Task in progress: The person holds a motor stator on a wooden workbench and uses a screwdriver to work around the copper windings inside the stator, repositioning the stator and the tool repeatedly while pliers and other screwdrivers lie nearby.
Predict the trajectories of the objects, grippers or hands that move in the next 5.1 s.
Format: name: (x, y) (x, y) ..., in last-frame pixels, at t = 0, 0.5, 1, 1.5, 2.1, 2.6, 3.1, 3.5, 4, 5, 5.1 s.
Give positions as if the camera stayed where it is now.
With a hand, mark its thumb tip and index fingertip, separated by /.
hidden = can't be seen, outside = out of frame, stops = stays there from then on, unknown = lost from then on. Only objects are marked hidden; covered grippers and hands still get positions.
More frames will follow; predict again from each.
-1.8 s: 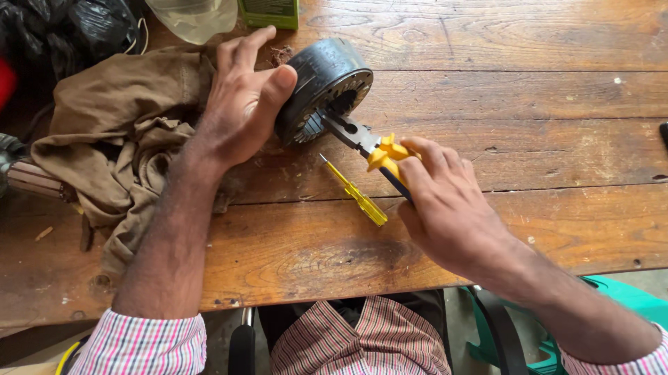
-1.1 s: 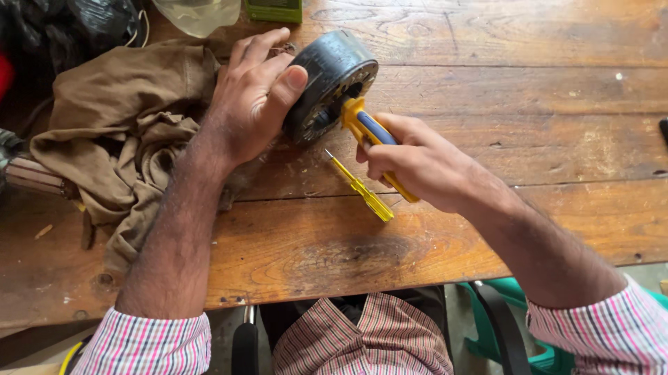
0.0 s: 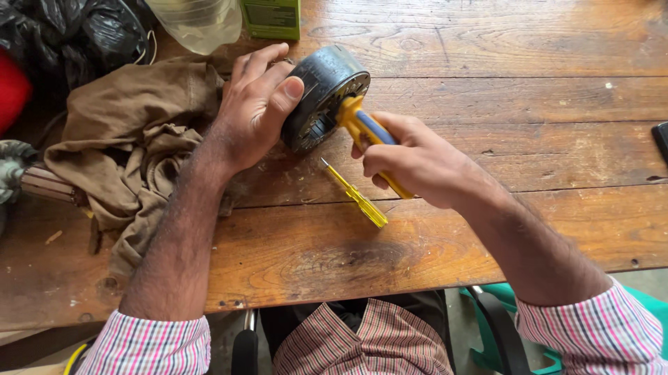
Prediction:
black cylindrical motor stator: (326, 97) (323, 99) (327, 93) (327, 92) (323, 86) (325, 82) (327, 84) (319, 93) (317, 95) stops
yellow-handled pliers: (355, 115) (424, 159) (441, 150) stops
yellow tester screwdriver: (356, 195) (356, 195) (357, 191) (378, 151) (371, 147) (371, 145) (371, 150) (367, 156) (365, 157) (357, 157) (355, 157)
left hand: (296, 84)/(294, 71) (291, 86)/(300, 96) (287, 65)/(286, 43) (291, 83)/(287, 57) (337, 116)/(304, 51) (337, 111)/(310, 48) (338, 111)/(310, 50) (329, 122)/(305, 63) (328, 119)/(302, 62) (320, 114)/(315, 91) (314, 120)/(311, 88)
right hand: (364, 163)/(358, 156) (438, 197)/(436, 176) (364, 200)/(354, 177) (366, 156)/(356, 131) (361, 151)/(360, 138) (353, 145)/(366, 140) (356, 147)/(363, 145) (351, 149)/(361, 151) (350, 150)/(360, 151) (346, 148)/(351, 156) (345, 154)/(351, 154)

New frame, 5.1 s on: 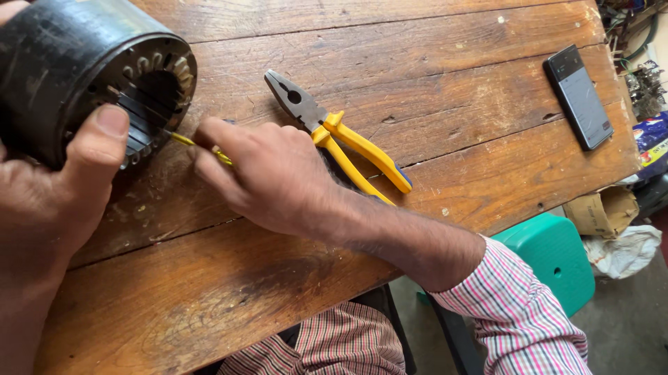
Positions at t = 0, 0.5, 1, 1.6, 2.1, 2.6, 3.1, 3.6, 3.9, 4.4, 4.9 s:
black cylindrical motor stator: (92, 79) (85, 71) (86, 74) (86, 83) (83, 82) (83, 84) (87, 84) (84, 83) (80, 82) stops
yellow tester screwdriver: (217, 154) (228, 148) (219, 150) (190, 140) (148, 134) (154, 132) (148, 136) (155, 126) (160, 123) (169, 118) (171, 117)
left hand: (108, 119)/(86, 64) (95, 101)/(14, 9) (84, 103)/(9, 22) (85, 112)/(4, 31) (75, 136)/(21, 54) (76, 130)/(15, 51) (79, 136)/(12, 55) (79, 131)/(10, 53) (71, 118)/(2, 33) (76, 110)/(25, 44) (91, 114)/(10, 15)
right hand: (196, 155)/(212, 151) (204, 148)/(215, 154) (191, 127)/(196, 162) (180, 140)/(152, 102) (166, 130)/(168, 116) (126, 136)/(150, 113) (166, 137)/(166, 120) (138, 143)/(164, 121) (165, 121)/(176, 115) (142, 118)/(155, 101) (134, 102)/(144, 112)

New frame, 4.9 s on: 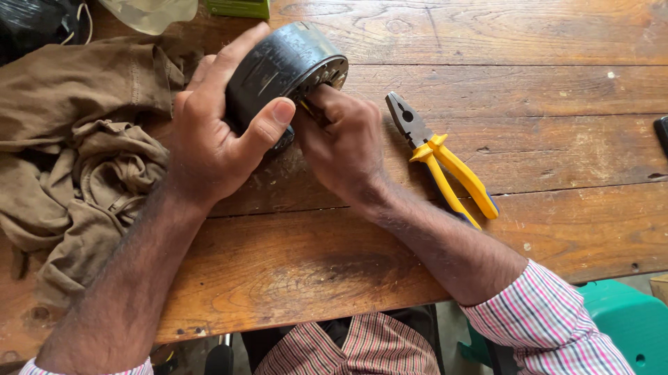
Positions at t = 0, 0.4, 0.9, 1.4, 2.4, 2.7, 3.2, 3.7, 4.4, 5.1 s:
yellow tester screwdriver: (317, 119) (350, 131) (351, 132) (351, 128) (346, 127) (347, 126) (354, 117) (345, 133) (350, 113) (326, 118)
left hand: (292, 106)/(260, 36) (287, 109)/(250, 47) (294, 107)/(249, 77) (288, 114)/(272, 103) (285, 118)/(241, 16) (282, 118)/(244, 19) (285, 117)/(273, 68) (291, 120)/(286, 94) (289, 120)/(278, 91) (295, 115)/(271, 56)
right hand: (297, 104)/(299, 112) (327, 135)/(329, 117) (336, 135)/(331, 116) (326, 123)/(317, 106) (330, 127)/(324, 111) (322, 121)/(317, 104) (329, 109)/(334, 94) (328, 136)/(327, 121) (328, 106)/(324, 100) (301, 122)/(309, 98)

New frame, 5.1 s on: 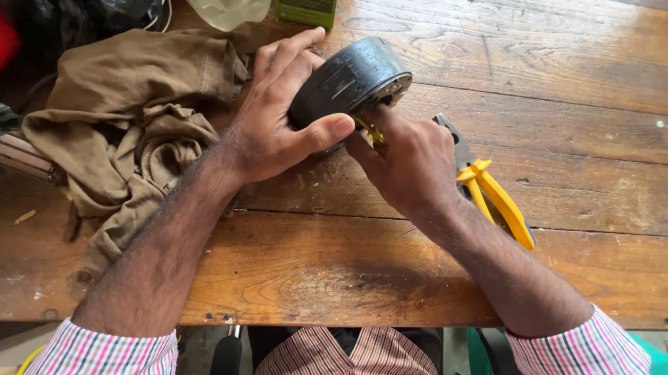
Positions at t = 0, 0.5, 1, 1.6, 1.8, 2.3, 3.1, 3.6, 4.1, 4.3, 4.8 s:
yellow tester screwdriver: (374, 133) (375, 123) (373, 122) (391, 141) (392, 140) (386, 143) (406, 147) (403, 151) (415, 138) (397, 148) (381, 151)
left hand: (349, 128)/(331, 69) (347, 129)/(336, 104) (344, 131)/(326, 107) (342, 135)/(333, 90) (340, 134)/(337, 81) (342, 129)/(334, 87) (338, 129)/(328, 101) (333, 128)/(330, 115) (337, 128)/(335, 105) (338, 128)/(337, 102) (342, 124)/(342, 96)
right hand: (349, 134)/(360, 113) (357, 120)/(363, 132) (350, 113)/(350, 123) (372, 136)/(372, 111) (373, 142)/(371, 119) (381, 130)/(366, 121) (395, 148)/(389, 136) (392, 155)/(378, 148) (400, 148)/(392, 135) (379, 151)/(389, 121) (353, 155)/(364, 139)

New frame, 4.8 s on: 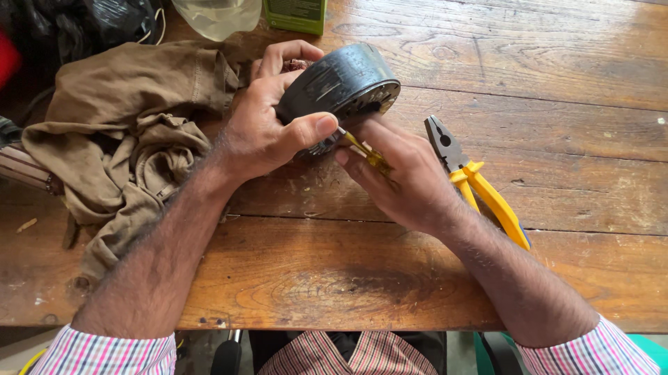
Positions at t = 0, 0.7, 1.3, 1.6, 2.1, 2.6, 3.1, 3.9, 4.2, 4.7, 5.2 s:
black cylindrical motor stator: (338, 96) (327, 104) (321, 102) (324, 103) (324, 101) (328, 104) (327, 102) (325, 103) (331, 104) stops
yellow tester screwdriver: (368, 154) (388, 138) (401, 136) (400, 134) (404, 136) (402, 135) (387, 142) (407, 135) (437, 119) (582, 109) (488, 94)
left hand: (328, 128)/(331, 100) (323, 135)/(308, 68) (307, 148)/(286, 70) (319, 141)/(303, 50) (313, 142)/(295, 51) (321, 135)/(318, 106) (316, 136)/(318, 110) (318, 118)/(315, 99) (293, 81)/(306, 68) (316, 85)/(312, 70) (324, 83)/(309, 66)
right hand: (341, 158)/(351, 143) (369, 138)/(352, 130) (377, 129)/(358, 125) (376, 129)/(358, 123) (378, 133)/(363, 119) (372, 136)/(361, 120) (358, 141)/(348, 122) (380, 125)/(375, 109) (409, 113)/(416, 104) (530, 84)/(548, 82) (459, 92)/(469, 81)

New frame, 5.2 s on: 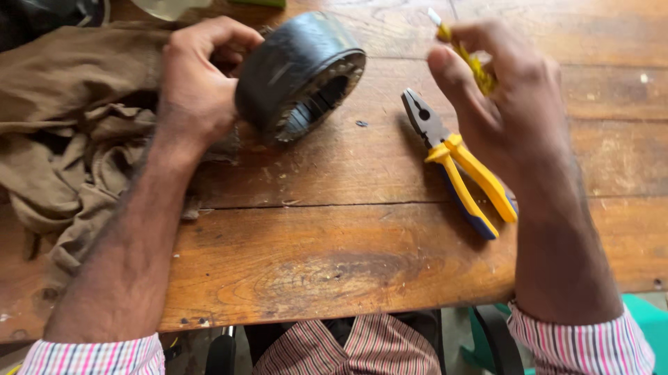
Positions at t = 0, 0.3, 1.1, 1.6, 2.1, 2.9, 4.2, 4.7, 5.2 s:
black cylindrical motor stator: (301, 79) (308, 73) (292, 83) (294, 80) (292, 81) (286, 82) (305, 74) (319, 64) (321, 63)
yellow tester screwdriver: (468, 57) (399, 113) (377, 175) (377, 175) (377, 175) (377, 175) (377, 175) (392, 126) (376, 147)
left hand: (290, 57)/(273, 39) (291, 54)/(281, 36) (276, 63)/(255, 49) (279, 64)/(257, 49) (284, 66)/(260, 48) (279, 72)/(254, 47) (214, 37)/(225, 9) (342, 120)/(318, 33) (338, 129)/(328, 41)
right hand: (437, 57)/(447, 44) (375, 113)/(380, 110) (661, 154)/outside outside outside outside (404, 170)/(401, 142) (387, 144)/(370, 107) (355, 150)/(336, 116)

